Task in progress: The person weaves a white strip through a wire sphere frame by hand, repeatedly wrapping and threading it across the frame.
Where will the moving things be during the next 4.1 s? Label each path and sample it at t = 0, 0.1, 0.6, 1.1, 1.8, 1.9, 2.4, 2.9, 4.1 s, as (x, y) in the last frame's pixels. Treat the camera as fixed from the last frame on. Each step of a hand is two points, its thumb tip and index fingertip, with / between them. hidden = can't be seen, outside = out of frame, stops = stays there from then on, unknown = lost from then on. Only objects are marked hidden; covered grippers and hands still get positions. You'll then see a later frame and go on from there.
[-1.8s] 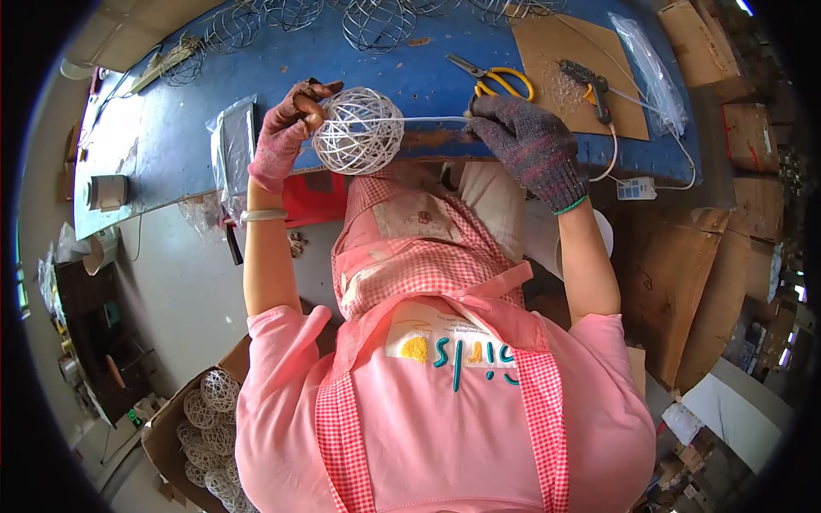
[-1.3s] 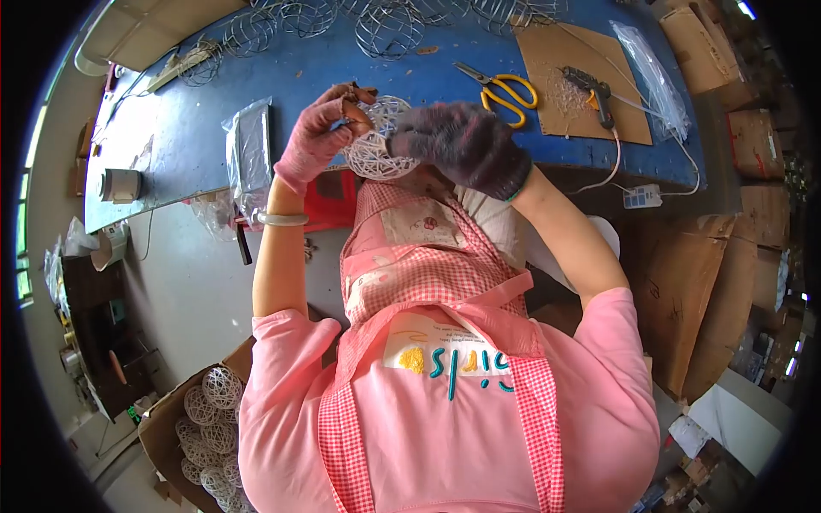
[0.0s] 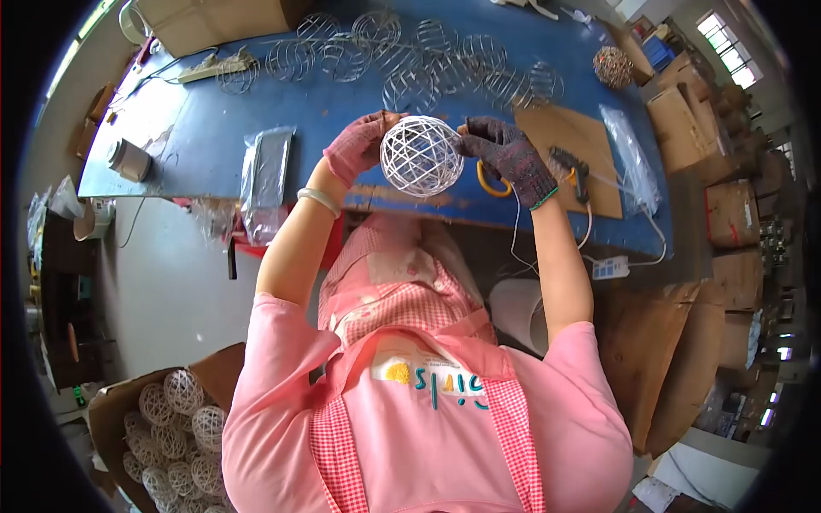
white woven wire sphere: (422, 155) (426, 134) (422, 116) (423, 130) (413, 147) (414, 149) (415, 145) (421, 148) (431, 156)
white weaving strip: (459, 136) (467, 117) (465, 101) (462, 105) (432, 130) (430, 135) (483, 199) (451, 129) (470, 143)
left hand: (399, 118)/(414, 116) (402, 98)/(414, 98) (405, 76)/(413, 76) (409, 87)/(417, 92) (412, 119)/(416, 119) (411, 121)/(415, 120) (410, 115)/(413, 117) (414, 117)/(417, 118) (437, 132)/(436, 128)
right hand: (469, 140)/(464, 132) (474, 122)/(471, 116) (471, 108)/(475, 108) (470, 108)/(471, 106) (458, 128)/(452, 132) (453, 136)/(444, 135) (459, 143)/(450, 136) (472, 124)/(468, 115) (453, 143)/(460, 132)

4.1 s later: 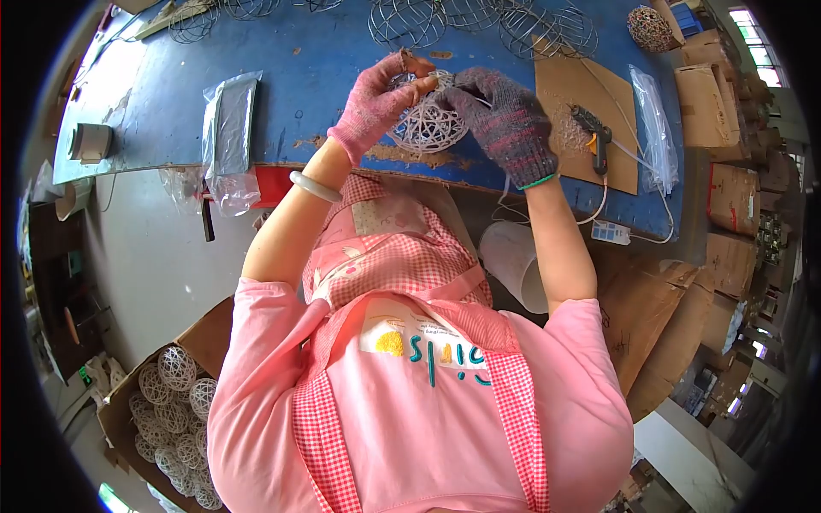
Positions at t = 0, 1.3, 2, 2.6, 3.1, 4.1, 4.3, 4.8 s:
white woven wire sphere: (427, 113) (412, 100) (402, 107) (389, 100) (370, 96) (367, 91) (374, 88) (378, 87)
white weaving strip: (480, 100) (495, 196) (502, 218) (489, 201) (445, 102) (423, 122) (420, 127) (414, 138)
left hand: (437, 83)/(436, 76) (427, 110)/(421, 57) (411, 135)/(410, 61) (400, 127)/(393, 55) (366, 120)/(361, 48) (362, 90)/(359, 52) (356, 77)/(359, 52) (351, 70)/(362, 57)
right hand: (458, 99)/(467, 84) (433, 83)/(436, 79) (432, 141)/(431, 140) (417, 115)/(415, 117) (492, 121)/(480, 125) (452, 145)/(452, 144) (446, 149)/(444, 149) (435, 161)/(432, 166)

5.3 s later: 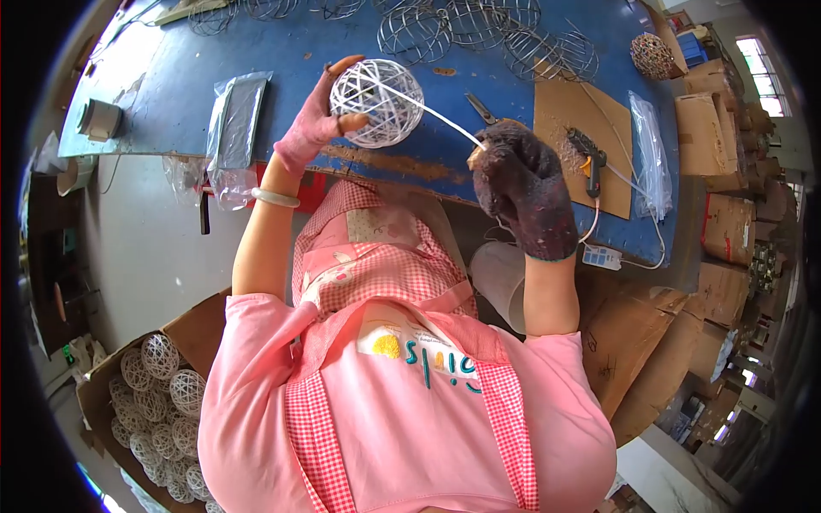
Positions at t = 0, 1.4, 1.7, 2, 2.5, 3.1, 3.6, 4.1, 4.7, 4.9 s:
white woven wire sphere: (377, 103) (367, 108) (372, 106) (381, 102) (372, 96) (397, 118) (391, 133) (384, 132) (398, 123) (398, 124)
white weaving strip: (455, 127) (403, 152) (404, 147) (410, 139) (458, 99) (440, 189) (437, 202) (434, 188) (439, 173) (437, 183)
left hand: (372, 119)/(369, 59) (372, 134)/(371, 101) (392, 136)/(388, 104) (350, 112)/(380, 88) (358, 106)/(356, 56) (410, 160)/(422, 91) (399, 151)/(412, 96) (396, 108)/(404, 87) (414, 93)/(414, 86) (409, 94)/(406, 85)
right hand: (492, 155)/(481, 149) (423, 173)/(412, 177) (419, 168)/(411, 166) (424, 159)/(414, 162) (499, 136)/(490, 131) (423, 132)/(434, 111) (428, 130)/(441, 120) (436, 121)/(441, 105) (432, 97)/(436, 87) (429, 100)/(430, 92)

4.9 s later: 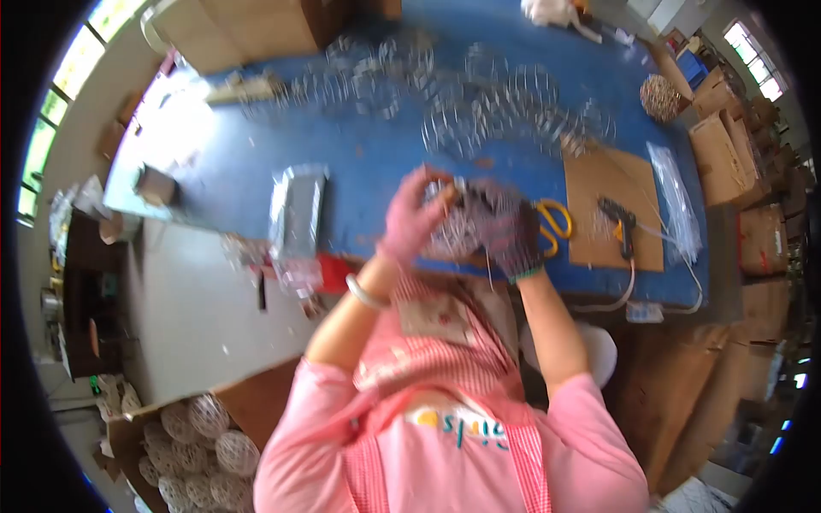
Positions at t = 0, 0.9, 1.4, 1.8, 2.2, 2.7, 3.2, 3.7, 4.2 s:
white woven wire sphere: (452, 221) (439, 228) (435, 228) (433, 230) (433, 228) (439, 227) (442, 227) (439, 227) (433, 231)
white weaving strip: (490, 272) (567, 333) (558, 331) (558, 333) (559, 335) (565, 322) (579, 324) (572, 324) hidden
right hand: (477, 198)/(477, 189) (454, 210)/(461, 203) (451, 213)/(459, 205) (448, 215)/(453, 204) (454, 211)/(458, 203) (451, 217)/(458, 207) (452, 218)/(458, 208) (452, 217)/(458, 207) (456, 209)/(459, 203)

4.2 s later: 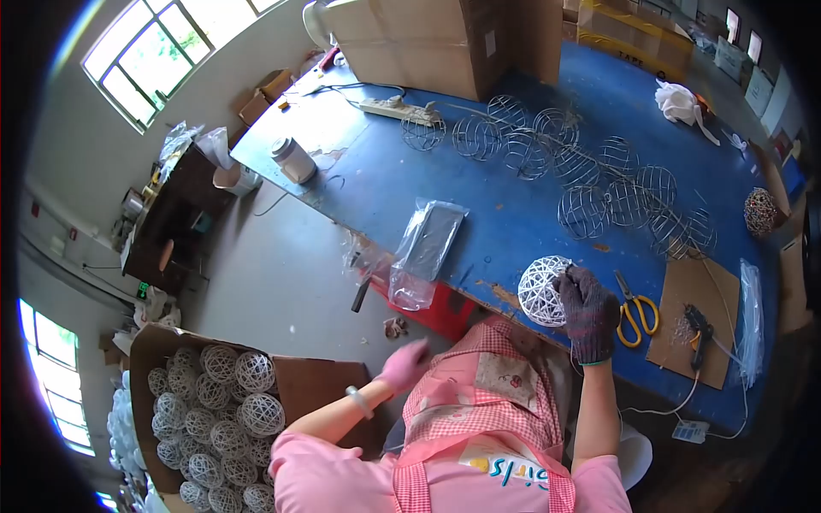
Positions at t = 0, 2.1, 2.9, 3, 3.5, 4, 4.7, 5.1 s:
white woven wire sphere: (550, 291) (555, 284) (554, 286) (554, 290) (562, 300) (563, 292) (563, 272) (568, 272)
white weaving strip: hidden hidden (625, 403) (624, 408) (626, 418) (622, 419) (577, 288) (581, 285)
left hand: (436, 362)/(432, 362) (409, 324)/(418, 321) (514, 294)/(515, 288) (529, 291)/(526, 270) (569, 331)/(578, 271) (564, 315)/(578, 265) (574, 261)/(575, 245) (577, 260)/(580, 247)
right hand: (574, 278)/(578, 274) (562, 271)/(570, 265) (562, 280)/(570, 273) (564, 285)/(572, 276) (576, 320)/(579, 305) (579, 324)/(585, 316) (583, 308)/(592, 300) (593, 308)/(595, 293)

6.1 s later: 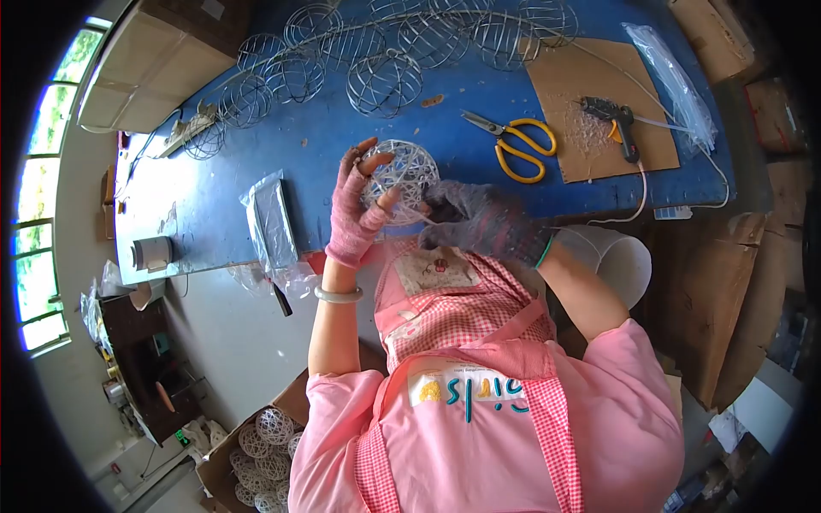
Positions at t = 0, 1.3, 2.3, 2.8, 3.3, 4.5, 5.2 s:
white woven wire sphere: (399, 181) (397, 170) (396, 169) (391, 179) (389, 196) (409, 196) (404, 210)
white weaving strip: (418, 214) (519, 238) (448, 187) (450, 185) (489, 258) (570, 253) (422, 177)
left hand: (408, 194)/(396, 157) (387, 171)/(373, 135) (366, 142)/(384, 126) (339, 153)/(374, 133) (415, 186)/(398, 148) (424, 233)/(407, 156) (424, 252)/(400, 180)
right hand: (435, 231)/(434, 207) (403, 207)/(402, 190) (476, 192)/(477, 181) (475, 189)/(475, 177) (459, 188)/(450, 188) (442, 225)/(442, 206) (450, 158)/(442, 144)

